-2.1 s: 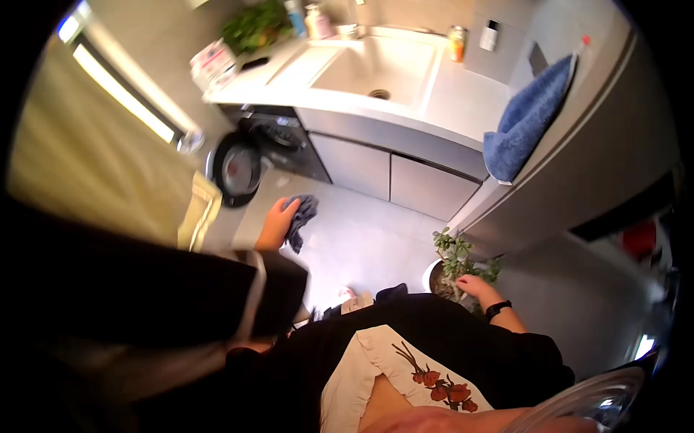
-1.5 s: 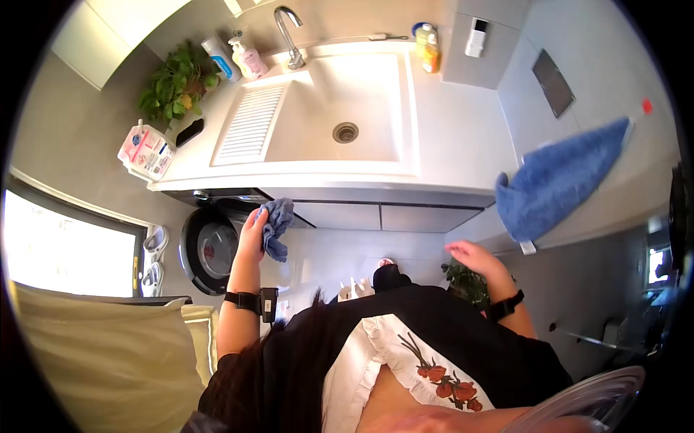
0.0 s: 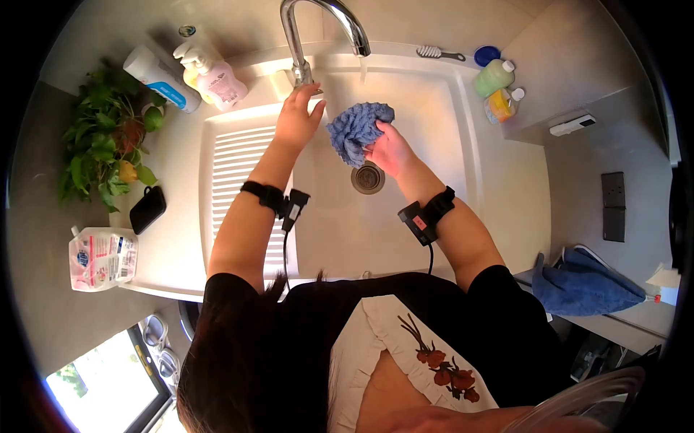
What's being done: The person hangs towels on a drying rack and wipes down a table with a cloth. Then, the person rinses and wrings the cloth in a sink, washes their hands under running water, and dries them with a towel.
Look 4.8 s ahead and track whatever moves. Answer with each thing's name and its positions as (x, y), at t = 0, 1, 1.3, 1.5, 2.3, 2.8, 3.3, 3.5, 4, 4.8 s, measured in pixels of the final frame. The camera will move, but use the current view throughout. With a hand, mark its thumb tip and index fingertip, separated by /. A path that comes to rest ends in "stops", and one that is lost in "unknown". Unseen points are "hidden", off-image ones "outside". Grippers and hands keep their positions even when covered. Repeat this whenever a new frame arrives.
small blue textured cloth: (357, 130) (366, 162) (368, 156) (372, 144) (366, 164) (375, 145) (374, 146) (371, 144) (364, 155) (376, 139)
left hand: (324, 102)/(318, 86) (375, 128)/(362, 127) (359, 115)/(363, 128) (354, 121)/(359, 124) (360, 123)/(361, 130) (372, 152)/(365, 140) (367, 130)/(354, 112) (381, 142)/(361, 124) (349, 121)/(363, 133) (378, 142)/(360, 124)
right hand: (376, 121)/(358, 120) (375, 129)/(365, 130) (380, 133)/(370, 133) (390, 127)/(377, 125) (370, 137)/(366, 140) (383, 131)/(385, 127) (396, 125)/(374, 126) (386, 121)/(367, 126) (379, 131)/(370, 133) (394, 125)/(371, 126)

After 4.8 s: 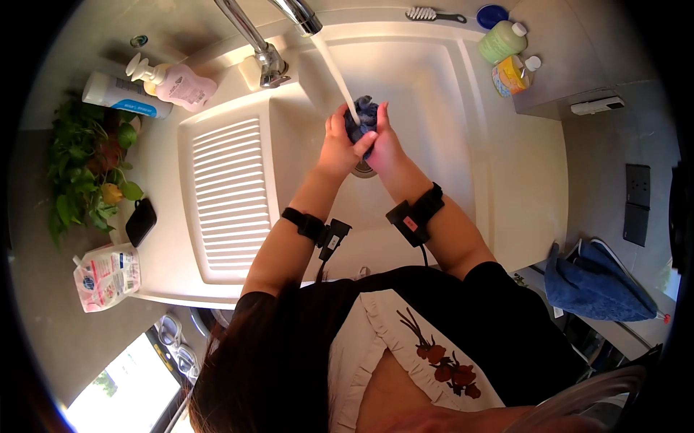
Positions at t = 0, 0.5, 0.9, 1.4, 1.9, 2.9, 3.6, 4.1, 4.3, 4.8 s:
small blue textured cloth: (362, 122) (361, 140) (352, 132) (359, 125) (356, 160) (361, 166) (372, 210) (357, 175) (351, 162) (351, 160)
left hand: (365, 126)/(342, 106) (354, 116)/(352, 123) (300, 99)/(303, 99) (305, 85)/(304, 81) (375, 171)/(348, 145) (324, 156)/(362, 148) (357, 214)/(368, 190) (338, 188)/(339, 169) (339, 176)/(337, 161) (352, 175)/(340, 142)
right hand: (382, 104)/(356, 107) (364, 114)/(355, 121) (370, 115)/(356, 114) (382, 107)/(360, 105) (374, 134)/(355, 146) (344, 197)/(369, 138) (354, 230)/(352, 219) (345, 190)/(349, 176) (345, 176)/(350, 159) (348, 173)/(345, 130)

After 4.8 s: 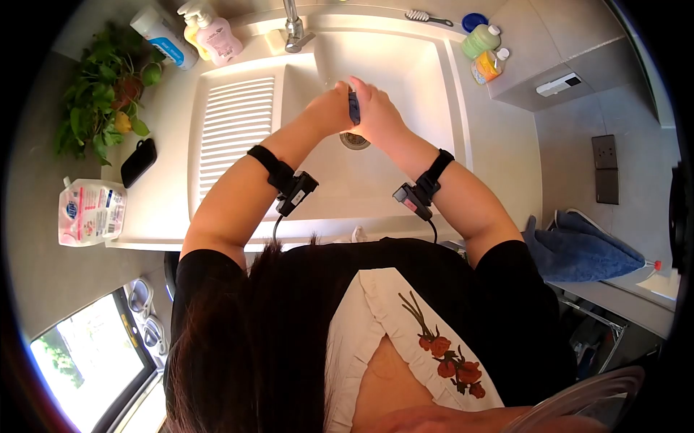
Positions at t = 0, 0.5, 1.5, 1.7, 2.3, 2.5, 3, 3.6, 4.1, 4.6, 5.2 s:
small blue textured cloth: (354, 107) (363, 128) (357, 97) (356, 92) (353, 100) (351, 114) (357, 110) (341, 101) (317, 76) outside outside
left hand: (353, 119)/(346, 94) (355, 137)/(381, 117) (343, 108)/(345, 93) (351, 103)/(346, 90) (368, 116)/(360, 113) (366, 128)/(358, 126) (350, 130)/(336, 117) (310, 92)/(307, 82) (253, 51)/(257, 44) outside outside
right hand: (350, 118)/(354, 79) (349, 151)/(349, 141) (349, 108)/(352, 95) (357, 91)/(359, 82) (358, 94)/(345, 91) (357, 111)/(351, 108) (353, 127)/(362, 107) (393, 101)/(387, 90) (422, 63)/(425, 44) outside outside

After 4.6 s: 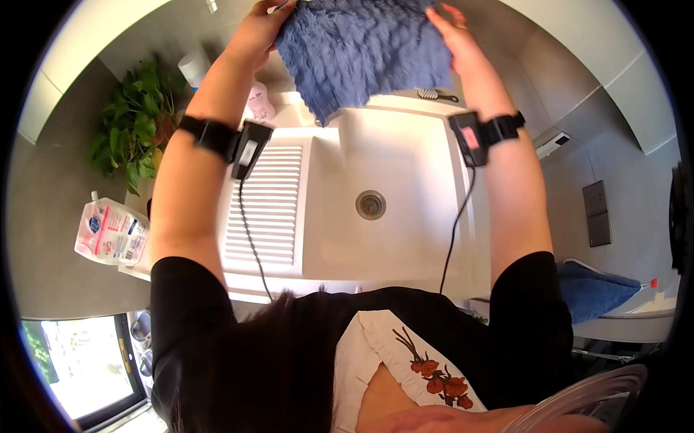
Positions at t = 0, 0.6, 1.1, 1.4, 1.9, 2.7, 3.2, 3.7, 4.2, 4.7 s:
small blue textured cloth: (361, 52) (338, 59) stops
left hand: (295, 8)/(296, 12) (304, 49)/(292, 47) (336, 113)/(338, 109) (337, 129)/(336, 120) (387, 168)/(385, 175) (381, 166)/(378, 169) (366, 167)/(371, 172) (358, 169)/(354, 170) (347, 127)/(344, 131) (391, 176)/(398, 157)
right hand: (422, 15)/(436, 11) (367, 45)/(360, 37) (377, 121)/(368, 125) (367, 144)/(356, 148) (378, 160)/(367, 171) (379, 168)/(369, 166) (374, 164)/(365, 160) (370, 161)/(367, 170) (378, 171)/(379, 179) (404, 181)/(404, 162)

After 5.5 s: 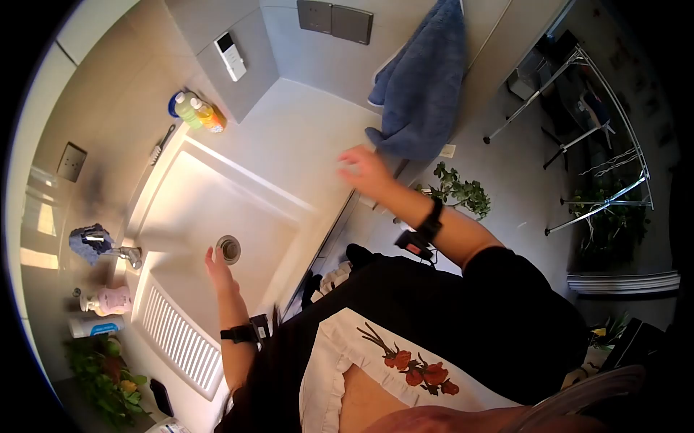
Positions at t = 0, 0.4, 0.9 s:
large blue hand towel: (421, 87) (421, 90) (415, 106)
left hand: (219, 247)/(215, 247) (337, 167)/(337, 155) (386, 112)/(403, 115)
right hand: (342, 175)/(345, 160) (442, 143)/(429, 141) (407, 120)/(399, 103)

